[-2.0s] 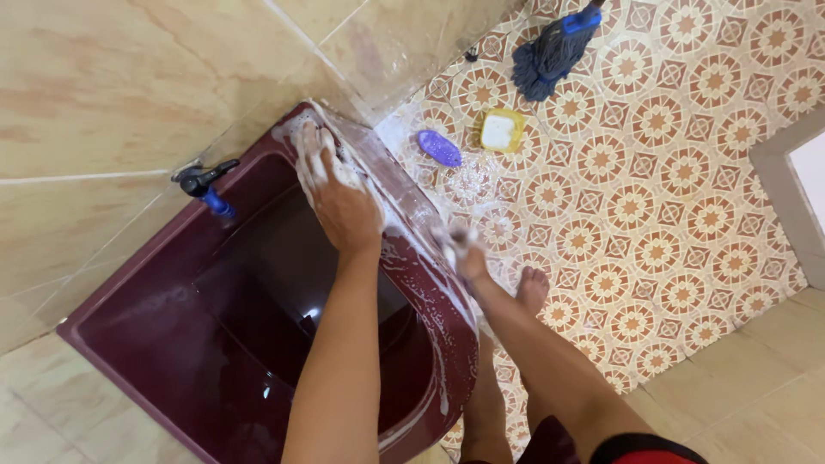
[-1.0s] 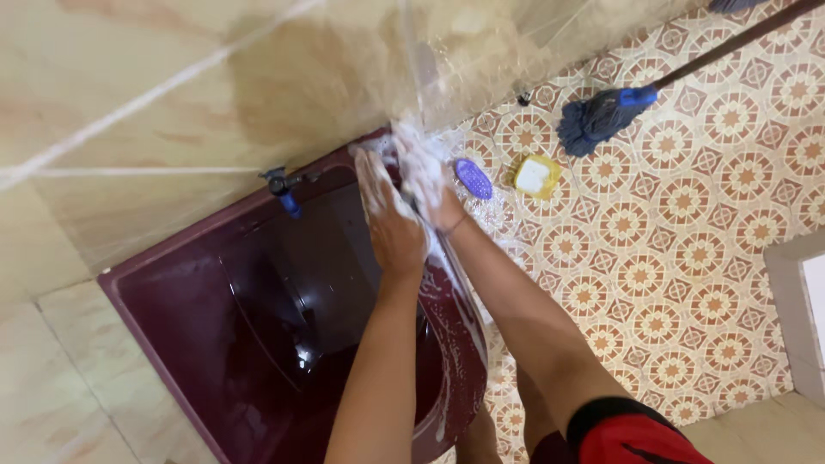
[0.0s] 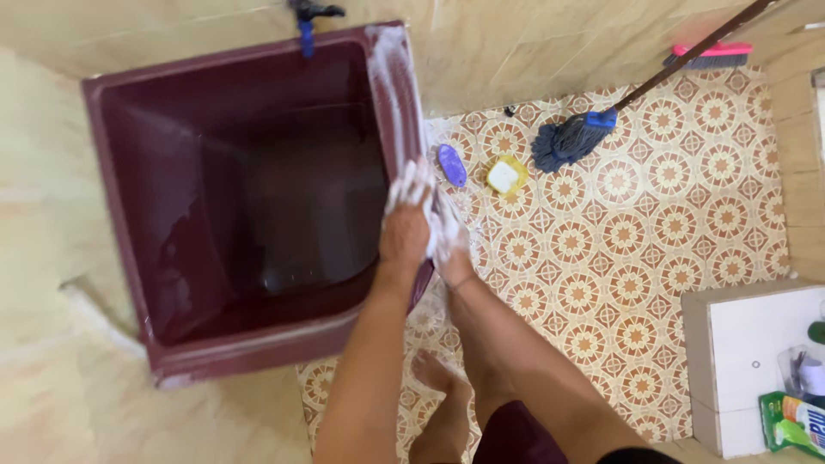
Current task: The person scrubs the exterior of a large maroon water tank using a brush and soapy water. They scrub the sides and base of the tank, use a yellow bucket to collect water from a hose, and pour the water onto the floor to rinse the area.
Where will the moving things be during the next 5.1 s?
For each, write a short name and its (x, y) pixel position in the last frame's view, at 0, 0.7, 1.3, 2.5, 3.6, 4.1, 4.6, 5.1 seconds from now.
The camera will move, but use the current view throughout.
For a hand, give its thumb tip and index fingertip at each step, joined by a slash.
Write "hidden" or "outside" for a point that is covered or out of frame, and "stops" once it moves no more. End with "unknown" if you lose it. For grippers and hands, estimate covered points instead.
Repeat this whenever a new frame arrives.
yellow soapy sponge: (442, 219) (314, 280) (284, 302) (410, 241) (419, 102) (404, 228) (205, 239) (331, 224)
left hand: (415, 207)/(429, 184) (337, 350)/(317, 319) (314, 406)/(299, 395) (348, 278)/(317, 249) (424, 183)/(398, 145) (380, 252)/(353, 228) (323, 363)/(299, 356) (308, 373)/(277, 365)
right hand: (438, 205)/(430, 186) (317, 295)/(290, 273) (302, 310)/(262, 297) (405, 255)/(382, 232) (417, 123)/(394, 87) (403, 215)/(377, 204) (223, 250)/(183, 237) (328, 235)/(299, 211)

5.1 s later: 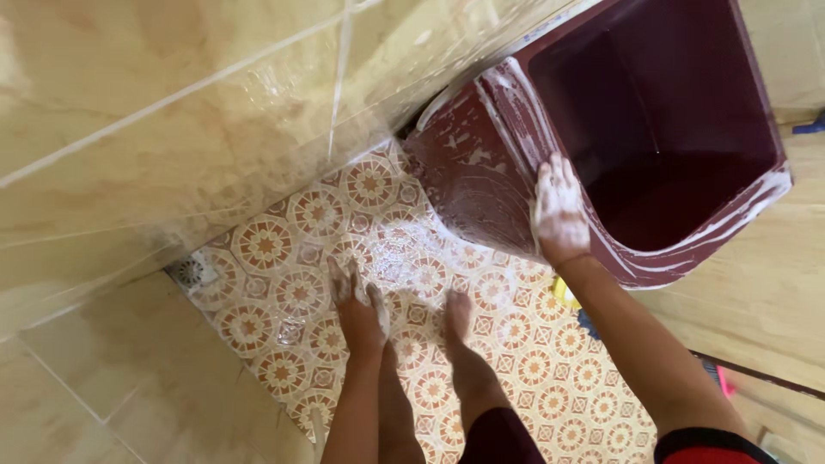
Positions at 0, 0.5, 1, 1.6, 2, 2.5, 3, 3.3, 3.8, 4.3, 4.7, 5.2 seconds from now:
yellow soapy sponge: (554, 193) (466, 90) (456, 149) (556, 268) (711, 169) (607, 225) (596, 234) (641, 171) (632, 195) (612, 186) (621, 157) (618, 147)
left hand: (371, 288)/(353, 257) (374, 278)/(357, 257) (388, 279)/(373, 254) (532, 263)/(545, 239) (629, 247)/(652, 208) (646, 243)/(655, 199) (627, 238)/(639, 199) (626, 242)/(632, 204) (630, 238)/(641, 205) (615, 250)/(638, 204) (620, 245)/(641, 204) (622, 236)/(640, 201)
right hand: (530, 198)/(546, 162) (467, 106)/(464, 62) (454, 170)/(445, 131) (543, 274)/(544, 250) (695, 166)/(730, 145) (629, 209)/(628, 195) (600, 223)/(611, 205) (658, 161)/(651, 165) (631, 198)/(651, 185) (619, 178)/(630, 173) (628, 158)/(653, 153) (627, 147)/(654, 145)

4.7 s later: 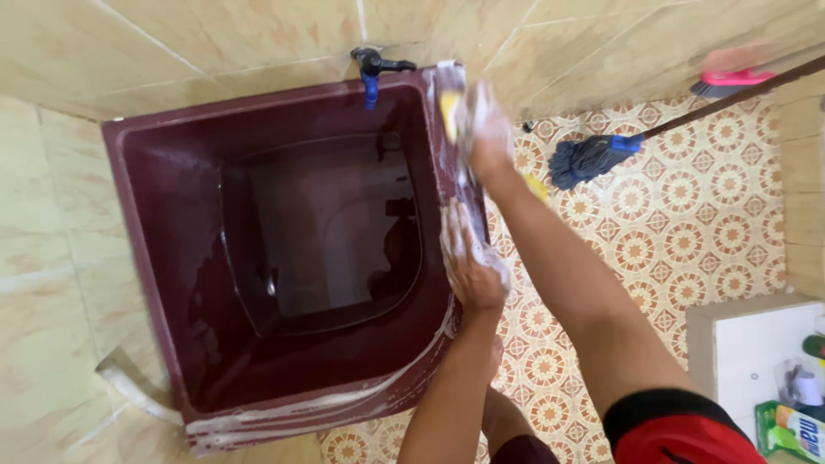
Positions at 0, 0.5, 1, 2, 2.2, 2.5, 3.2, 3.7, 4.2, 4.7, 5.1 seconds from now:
yellow soapy sponge: (454, 115) (448, 102) (488, 249) (468, 171) (463, 101) (467, 213) (457, 216) (436, 167) (459, 113) (457, 149) (434, 117)
left hand: (475, 243)/(457, 200) (471, 234)/(457, 195) (486, 223)/(453, 199) (482, 257)/(462, 215) (486, 254)/(465, 215) (481, 258)/(456, 218) (471, 167)/(461, 124) (464, 168)/(448, 127) (472, 145)/(456, 116) (470, 139)/(462, 100) (518, 157)/(512, 134)
right hand: (462, 110)/(480, 86) (456, 95)/(482, 69) (487, 240)/(485, 224) (455, 207)/(449, 177) (464, 117)/(453, 105) (462, 209)/(455, 206) (441, 213)/(447, 189) (438, 164)/(442, 149) (451, 135)/(447, 126) (445, 172)/(443, 156) (418, 147)/(417, 134)

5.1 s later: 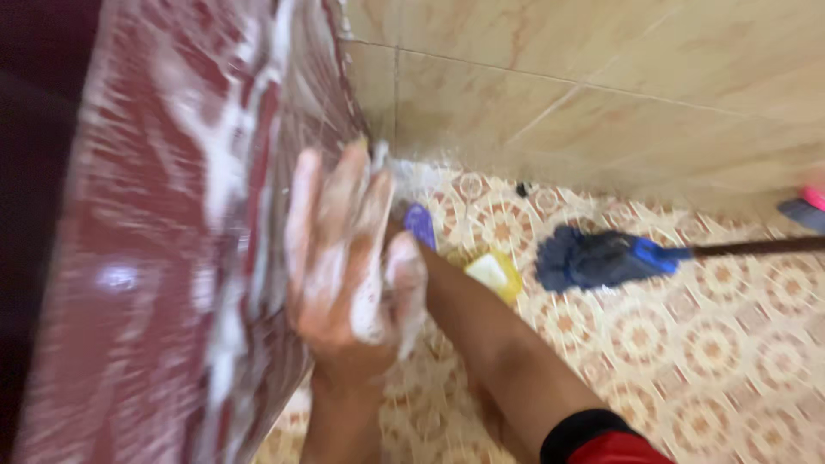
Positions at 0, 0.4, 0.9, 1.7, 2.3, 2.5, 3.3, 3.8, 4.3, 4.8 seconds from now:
yellow soapy sponge: (362, 164) (360, 136) (396, 179) (384, 175) (352, 101) (405, 150) (400, 227) (374, 141) (398, 224) (394, 237)
left hand: (391, 238)/(378, 183) (401, 265)/(397, 243) (412, 302)/(402, 285) (401, 309)/(392, 293) (398, 319)/(404, 294) (402, 296)/(413, 275) (380, 308)/(379, 274) (388, 304)/(387, 277) (395, 313)/(389, 297) (395, 306)/(391, 282)
right hand: (360, 208)/(363, 190) (354, 174)/(359, 140) (391, 191)/(392, 174) (379, 180)/(388, 157) (360, 147)/(358, 124) (398, 157)/(401, 147) (396, 211)/(401, 210) (377, 166)/(381, 140) (398, 187)/(403, 181) (401, 198)/(403, 203)

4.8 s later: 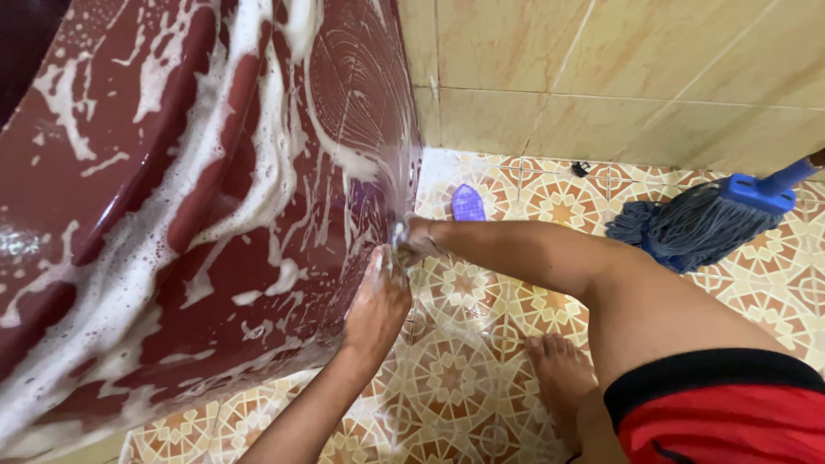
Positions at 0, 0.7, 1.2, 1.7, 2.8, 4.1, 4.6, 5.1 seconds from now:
yellow soapy sponge: (401, 237) (396, 206) (336, 212) (299, 115) hidden hidden hidden (548, 278)
purple scrub brush with orange bristles: (468, 209) (468, 209) (468, 209) (468, 209) (468, 209) (433, 244) (411, 219) (391, 250)
left hand: (397, 288)/(393, 263) (400, 296)/(395, 279) (399, 291)/(396, 274) (383, 272)/(380, 247) (409, 276)/(398, 277) (420, 357)/(386, 352) (421, 340)/(388, 329) (406, 334)/(393, 329)
right hand: (408, 195)/(410, 202) (402, 203)/(404, 180) (367, 181)/(364, 147) (340, 125)/(336, 89) (477, 217)/(474, 195) (440, 291)/(416, 282) (428, 246)/(431, 222) (397, 248)/(414, 231)

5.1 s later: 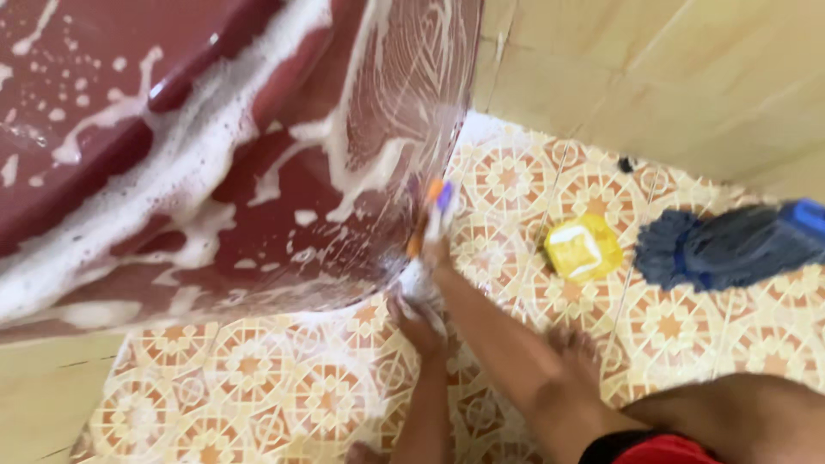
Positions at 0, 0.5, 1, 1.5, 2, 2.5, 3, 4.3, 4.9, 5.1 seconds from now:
purple scrub brush with orange bristles: (433, 215) (443, 264) (425, 77) (486, 130) (516, 163) outside (532, 49) (497, 144) (469, 133) (434, 240)
left hand: (417, 300)/(404, 291) (391, 292)/(392, 282) (386, 294)/(395, 282) (386, 301)/(386, 286) (407, 279)/(403, 250) (426, 269)/(418, 242) (416, 274)/(412, 248) (417, 285)/(415, 259) (407, 279)/(408, 257) (404, 278)/(407, 265)
right hand: (422, 208)/(441, 191) (430, 215)/(451, 191) (410, 106)/(450, 47) (440, 118)/(467, 79) (448, 136)/(472, 110) outside (432, 99)/(463, 61) (439, 141)/(457, 112) (443, 120)/(485, 46) (443, 176)/(457, 143)

